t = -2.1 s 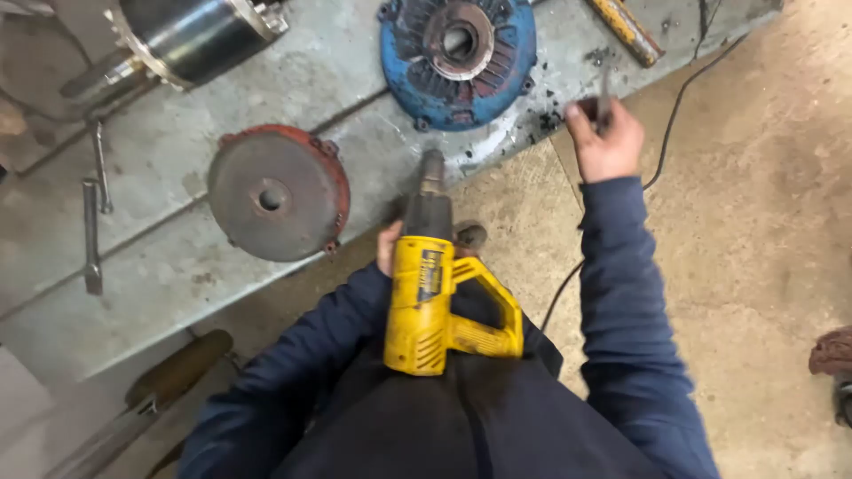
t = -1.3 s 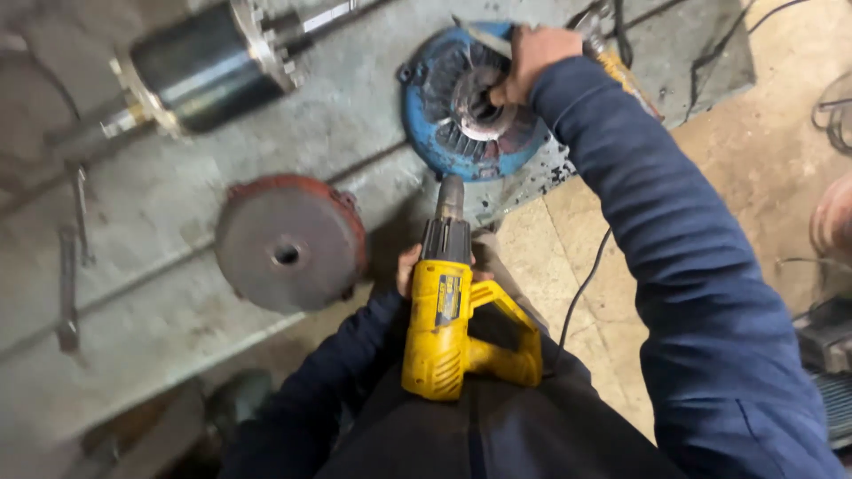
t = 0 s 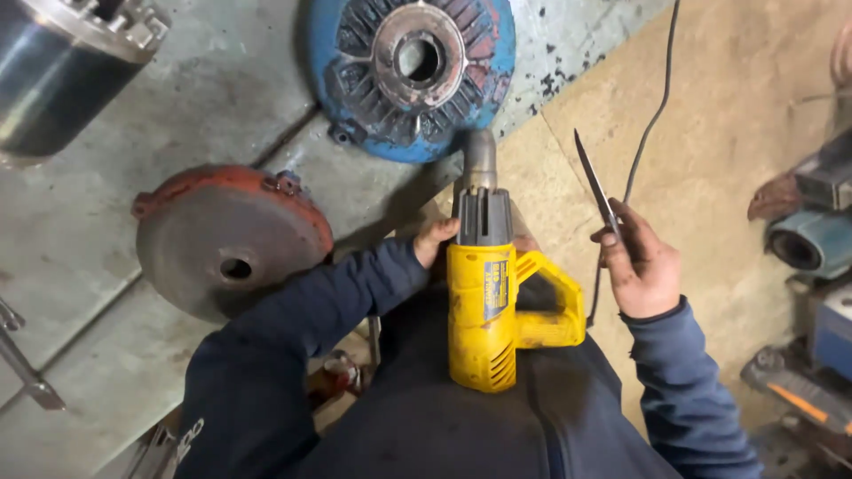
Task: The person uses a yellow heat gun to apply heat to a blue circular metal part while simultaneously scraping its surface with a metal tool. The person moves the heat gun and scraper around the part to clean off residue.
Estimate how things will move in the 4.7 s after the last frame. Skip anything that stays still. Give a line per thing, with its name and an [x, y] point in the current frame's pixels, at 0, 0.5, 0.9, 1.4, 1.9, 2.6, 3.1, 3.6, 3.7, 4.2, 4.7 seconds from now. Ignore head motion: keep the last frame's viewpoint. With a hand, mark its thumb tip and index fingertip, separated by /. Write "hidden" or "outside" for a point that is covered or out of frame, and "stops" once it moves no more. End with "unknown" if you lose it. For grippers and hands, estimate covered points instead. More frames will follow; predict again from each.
yellow heat gun: [483, 295] [467, 276] [463, 284] [462, 281] stops
metal scraping knife: [602, 202] [579, 182] [524, 148] [512, 141] [505, 144] [503, 140] [498, 143] [502, 151] [498, 155] [500, 149] [499, 144]
left hand: [450, 222]/[505, 223] [432, 185]/[502, 209] [426, 193]/[498, 215] [425, 191]/[499, 206] [428, 190]/[495, 196] [423, 193]/[499, 208] [421, 192]/[492, 197] [421, 193]/[494, 199] [421, 190]/[491, 196] [420, 196]/[494, 205] [420, 193]/[494, 208]
right hand: [608, 234]/[614, 204] [597, 213]/[601, 189] [555, 175]/[550, 148] [540, 173]/[527, 144] [532, 176]/[523, 149] [533, 175]/[521, 148] [528, 177]/[518, 149] [530, 180]/[519, 154] [526, 182]/[515, 157] [528, 181]/[517, 154] [528, 177]/[518, 148]

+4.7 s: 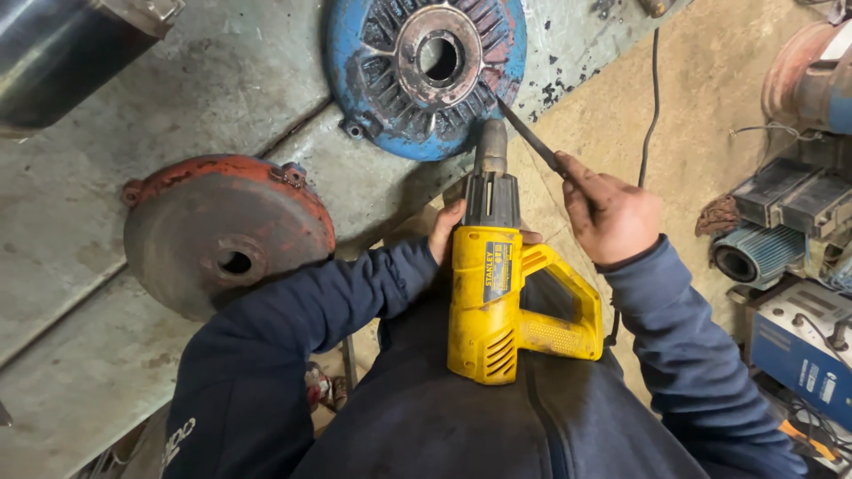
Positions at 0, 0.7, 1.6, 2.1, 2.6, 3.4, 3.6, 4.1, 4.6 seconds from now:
metal scraping knife: [543, 150] [542, 159] [541, 153] [541, 148] [538, 134] [541, 133] [540, 134] [541, 149] [529, 127]
left hand: [455, 196]/[523, 214] [453, 193]/[522, 205] [455, 195]/[521, 195] [455, 198]/[519, 192] [455, 197]/[523, 194] [458, 194]/[528, 206] [461, 194]/[529, 201] [459, 194]/[526, 188] [462, 198]/[529, 201]
right hand: [570, 184]/[562, 155] [570, 192]/[563, 163] [562, 181]/[553, 151] [569, 173]/[558, 146] [581, 157]/[565, 132] [582, 151]/[558, 138] [575, 153]/[558, 138] [563, 177]/[557, 149] [551, 151]/[543, 123]

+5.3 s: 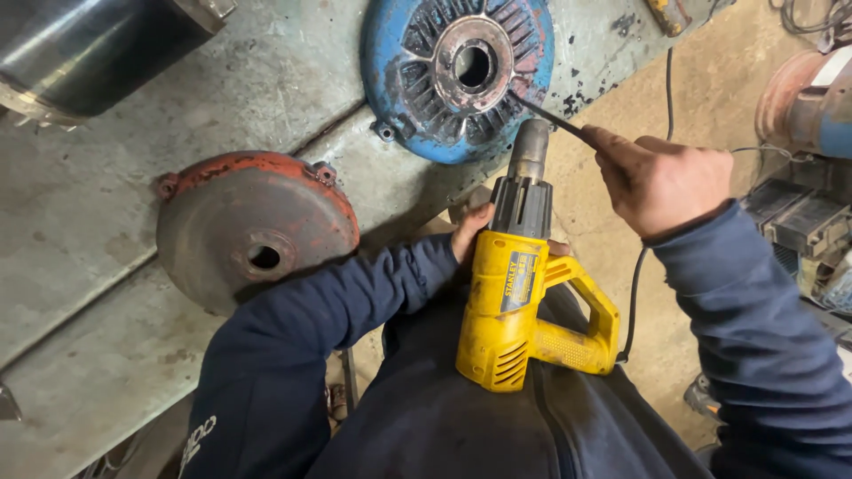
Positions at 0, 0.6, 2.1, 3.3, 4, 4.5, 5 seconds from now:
metal scraping knife: [567, 126] [568, 144] [571, 158] [601, 132] [565, 141] [562, 156] [523, 105]
right hand: [590, 157]/[583, 129] [590, 166]/[581, 140] [597, 177]/[588, 152] [611, 177]/[613, 153] [581, 178]/[575, 155] [570, 178]/[564, 149] [556, 183]/[556, 154]

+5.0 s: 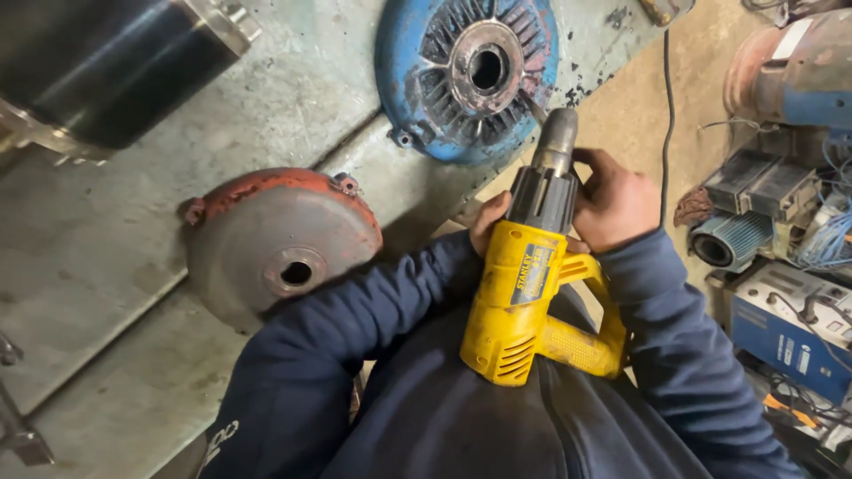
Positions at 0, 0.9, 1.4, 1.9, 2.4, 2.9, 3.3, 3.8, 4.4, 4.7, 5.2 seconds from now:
yellow heat gun: [519, 283] [514, 286] [513, 288] [516, 302] [539, 304] [510, 287] [492, 291] [496, 282] [516, 273] [514, 271] [499, 268]
metal scraping knife: [535, 110] [538, 127] [591, 153] [609, 122] [611, 111] [619, 131] [564, 183] [586, 171] [568, 177] [561, 173] [570, 148]
left hand: [501, 189]/[555, 201] [505, 197]/[555, 209] [499, 198]/[555, 217] [480, 222]/[538, 228] [491, 256]/[542, 237] [456, 231]/[529, 229] [456, 221]/[521, 226] [451, 216]/[522, 222] [457, 223]/[530, 214] [471, 209]/[526, 201] [478, 199]/[516, 190]
right hand: [569, 188]/[568, 159] [557, 169]/[544, 166] [583, 188]/[591, 171] [619, 138]/[591, 152] [616, 131]/[599, 139] [619, 151]/[615, 139] [579, 214]/[579, 186] [609, 192]/[601, 169] [598, 208]/[580, 176] [578, 220]/[568, 181] [566, 193]/[576, 155]

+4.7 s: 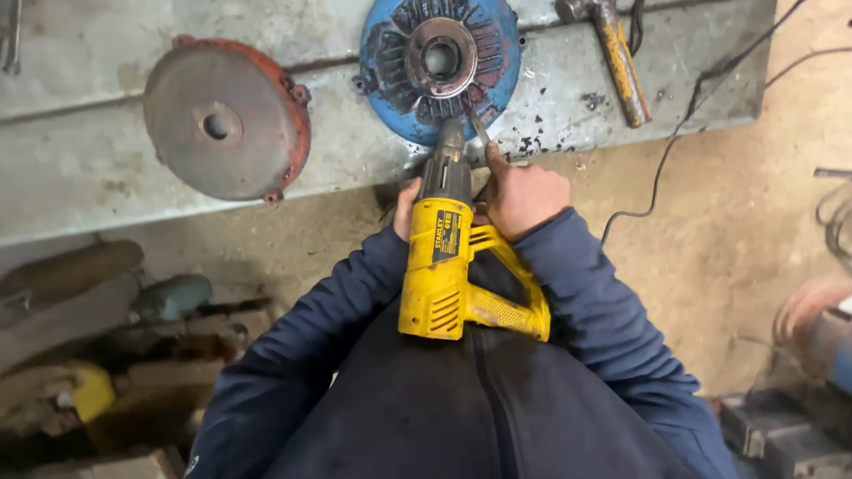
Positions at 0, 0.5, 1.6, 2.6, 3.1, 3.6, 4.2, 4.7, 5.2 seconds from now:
yellow heat gun: [441, 254] [430, 251] [441, 252] [428, 243] [435, 254] stops
metal scraping knife: [482, 134] [503, 133] [511, 115] [586, 197] [521, 135] [506, 139] [516, 129] [508, 128] [512, 123]
left hand: [415, 174]/[467, 189] [424, 168]/[465, 187] [419, 169]/[478, 203] [413, 156]/[470, 197] [419, 169]/[478, 209] [423, 167]/[477, 197] [412, 170]/[472, 206] [414, 171]/[476, 207] [416, 170]/[480, 209]
right hand: [492, 187]/[489, 147] [497, 179]/[508, 142] [518, 167]/[516, 128] [588, 218]/[573, 220] [534, 173]/[539, 141] [511, 189]/[512, 151] [535, 165]/[528, 138] [542, 148]/[532, 123] [535, 149]/[527, 131]

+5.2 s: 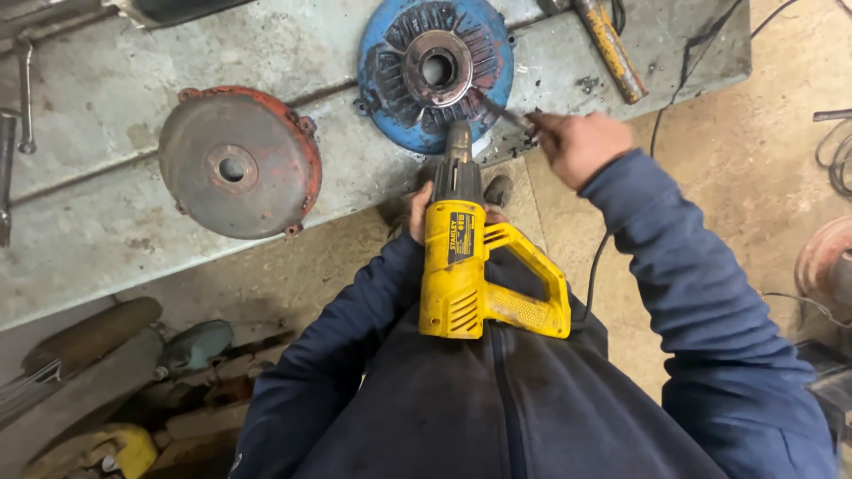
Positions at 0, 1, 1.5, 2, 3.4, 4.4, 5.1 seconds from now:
metal scraping knife: [513, 118] [510, 143] [530, 139] [514, 135] [533, 116] [510, 112] [520, 115]
right hand: [538, 140]/[528, 124] [537, 157]/[520, 142] [554, 163]/[538, 140] [535, 157]/[516, 138] [563, 139]/[539, 114] [538, 145]/[520, 121] [546, 160]/[530, 127]

